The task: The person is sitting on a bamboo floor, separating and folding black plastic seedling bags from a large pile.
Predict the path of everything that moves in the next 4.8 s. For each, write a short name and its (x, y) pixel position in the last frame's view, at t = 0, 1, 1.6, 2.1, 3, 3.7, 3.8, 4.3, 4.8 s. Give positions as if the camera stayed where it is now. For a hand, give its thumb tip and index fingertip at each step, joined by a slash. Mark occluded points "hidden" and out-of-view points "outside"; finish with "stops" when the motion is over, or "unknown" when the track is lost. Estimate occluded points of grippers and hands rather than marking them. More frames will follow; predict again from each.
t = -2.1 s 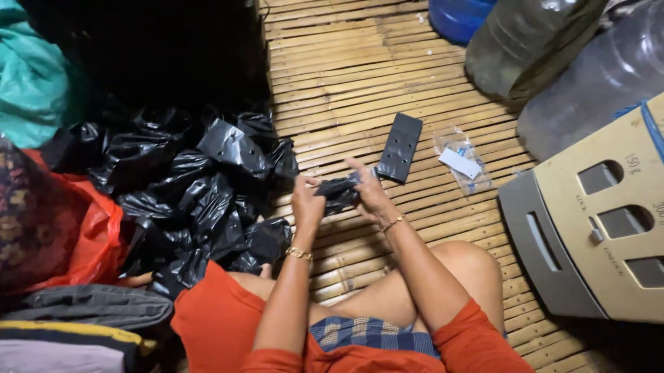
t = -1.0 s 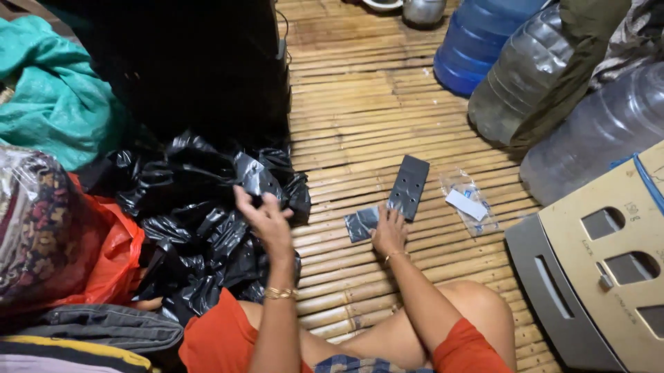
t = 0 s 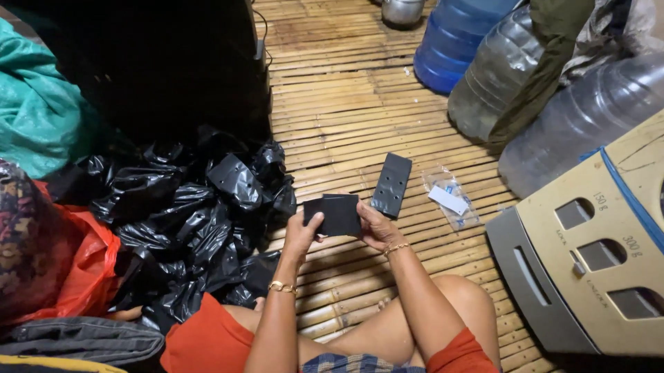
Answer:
folded bunch of black seedling bags: (333, 214) (327, 213) (324, 202) (348, 212) (330, 217) (337, 207) (338, 205) (379, 231) (379, 231)
black plastic seedling bag: hidden hidden hidden hidden hidden (402, 188) (440, 182) (382, 199) (346, 223)
left hand: (322, 213)/(320, 219) (320, 205)/(323, 206) (292, 198)/(295, 201) (332, 209)/(338, 209) (331, 209)/(337, 220) (310, 206)/(316, 207) (308, 204)/(313, 203) (326, 208)/(314, 197) (349, 229)/(341, 222)
right hand: (353, 201)/(345, 193) (357, 190)/(368, 177) (363, 202)/(357, 190) (347, 210)/(348, 206) (333, 222)/(335, 210) (434, 181)/(433, 184) (459, 179)/(458, 181) (383, 185)/(387, 184) (339, 241)/(343, 234)

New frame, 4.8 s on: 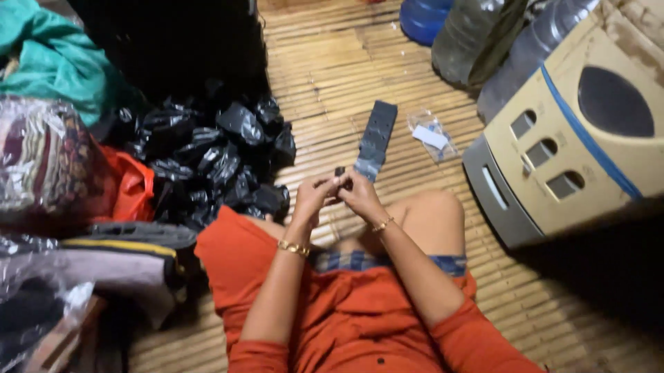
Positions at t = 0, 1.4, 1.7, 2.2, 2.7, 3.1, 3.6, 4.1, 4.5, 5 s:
black plastic seedling bag: (340, 176) (330, 213) (335, 227) (344, 222) (342, 213) (329, 230) (339, 224) (348, 219) (347, 215) (344, 209)
left hand: (342, 178)/(337, 176) (329, 208)/(326, 211) (334, 224)/(325, 224) (345, 224)/(335, 226) (339, 207)/(336, 213) (322, 205)/(330, 219) (338, 216)/(337, 223) (338, 209)/(339, 214) (342, 209)/(341, 214) (338, 206)/(338, 208)
right hand: (336, 191)/(339, 186) (329, 198)/(328, 201) (330, 209)/(329, 210) (339, 208)/(339, 208) (341, 199)/(346, 206) (318, 207)/(327, 217) (335, 205)/(342, 211) (349, 202)/(347, 207) (348, 201)/(345, 203) (352, 201)/(353, 202)

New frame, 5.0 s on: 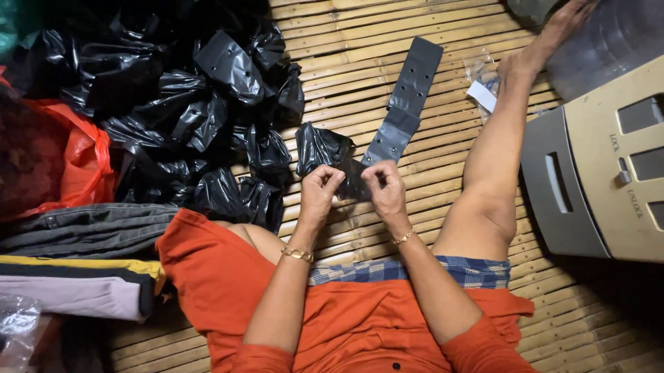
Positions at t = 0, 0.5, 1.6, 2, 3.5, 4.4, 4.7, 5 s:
folded bunch of black seedling bags: (391, 138) (391, 138) (391, 138) (391, 138) (366, 168) (378, 201) (378, 203) (364, 188)
black plastic seedling bag: (352, 180) (355, 173) (385, 177) (348, 183) hidden hidden hidden hidden
left hand: (343, 174)/(343, 176) (345, 180)/(339, 175) (384, 217)/(387, 199) (312, 173)/(317, 170) (352, 243)/(342, 241) (355, 186)/(356, 187) (362, 197)/(362, 194) (347, 185)/(347, 184)
right hand: (363, 174)/(364, 172) (363, 169)/(367, 174) (397, 161)/(399, 149) (353, 204)/(354, 171) (392, 137)/(418, 134) (369, 172)/(370, 177) (369, 174)/(370, 180) (371, 161)/(376, 145)

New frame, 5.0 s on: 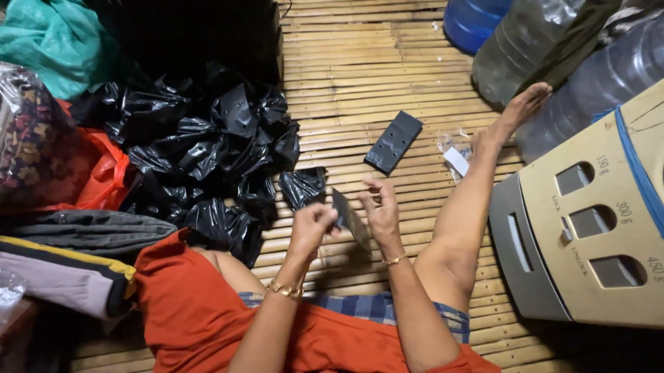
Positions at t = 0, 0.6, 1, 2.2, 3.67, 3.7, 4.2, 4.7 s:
folded bunch of black seedling bags: (350, 218) (351, 194) (351, 210) (353, 209) (394, 217) stops
black plastic seedling bag: hidden hidden hidden hidden (357, 225) (357, 223) (359, 214) (347, 202)
left hand: (335, 214)/(337, 214) (348, 203)/(339, 190) (350, 202)/(350, 184) (344, 201)/(342, 202) (353, 201)/(352, 204) (355, 201)/(355, 204) (357, 205)/(350, 204) (336, 192)/(340, 188)
right hand: (356, 193)/(362, 181) (370, 187)/(360, 182) (365, 187)/(353, 185) (354, 203)/(354, 210) (375, 194)/(368, 181) (374, 195)/(366, 175) (361, 195)/(364, 199) (353, 199)/(356, 185)

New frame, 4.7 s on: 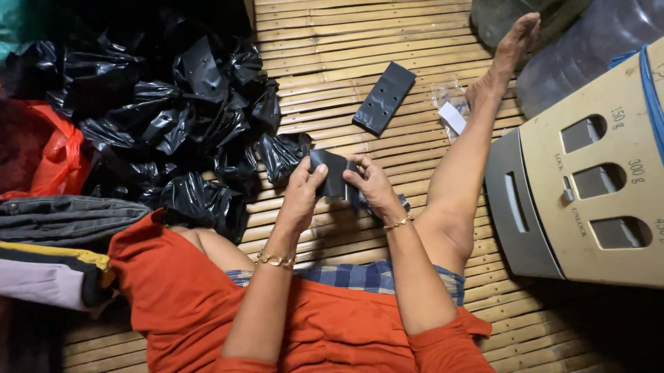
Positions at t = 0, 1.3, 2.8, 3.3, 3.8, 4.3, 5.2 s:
black plastic seedling bag: (335, 174) (326, 227) (337, 199) (336, 215) (337, 216) (335, 210) (338, 187)
left hand: (323, 166)/(327, 161) (309, 172)/(322, 201) (329, 190)/(328, 189) (326, 185)/(329, 188) (313, 215)/(307, 205) (320, 204)/(312, 200) (306, 196)/(300, 178)
right hand: (342, 171)/(344, 156) (320, 196)/(330, 210) (336, 186)/(334, 184) (331, 189)/(329, 167) (324, 188)/(328, 170) (330, 195)/(333, 195) (350, 168)/(360, 158)

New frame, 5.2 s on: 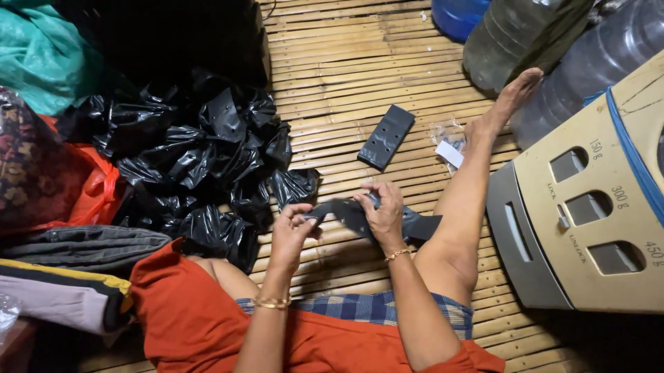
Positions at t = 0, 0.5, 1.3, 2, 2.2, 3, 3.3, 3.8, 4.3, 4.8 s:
black plastic seedling bag: (343, 214) (339, 229) (343, 226) (332, 225) (335, 227) (339, 222) (334, 215) (341, 210) (326, 210) (329, 217)
left hand: (314, 223)/(309, 207) (334, 229)/(335, 207) (339, 236)/(330, 237) (335, 241)/(328, 240) (338, 243)/(326, 241) (340, 229)/(333, 233) (336, 215)/(330, 224) (335, 218)/(325, 221) (331, 224)/(325, 222) (302, 217)/(306, 207)
right hand: (354, 196)/(362, 187) (335, 220)/(337, 223) (333, 212)/(336, 203) (330, 233)/(323, 204) (336, 233)/(327, 205) (349, 219)/(348, 199) (337, 228)/(338, 195) (351, 211)/(359, 184) (339, 215)/(338, 190) (335, 218)/(344, 188)

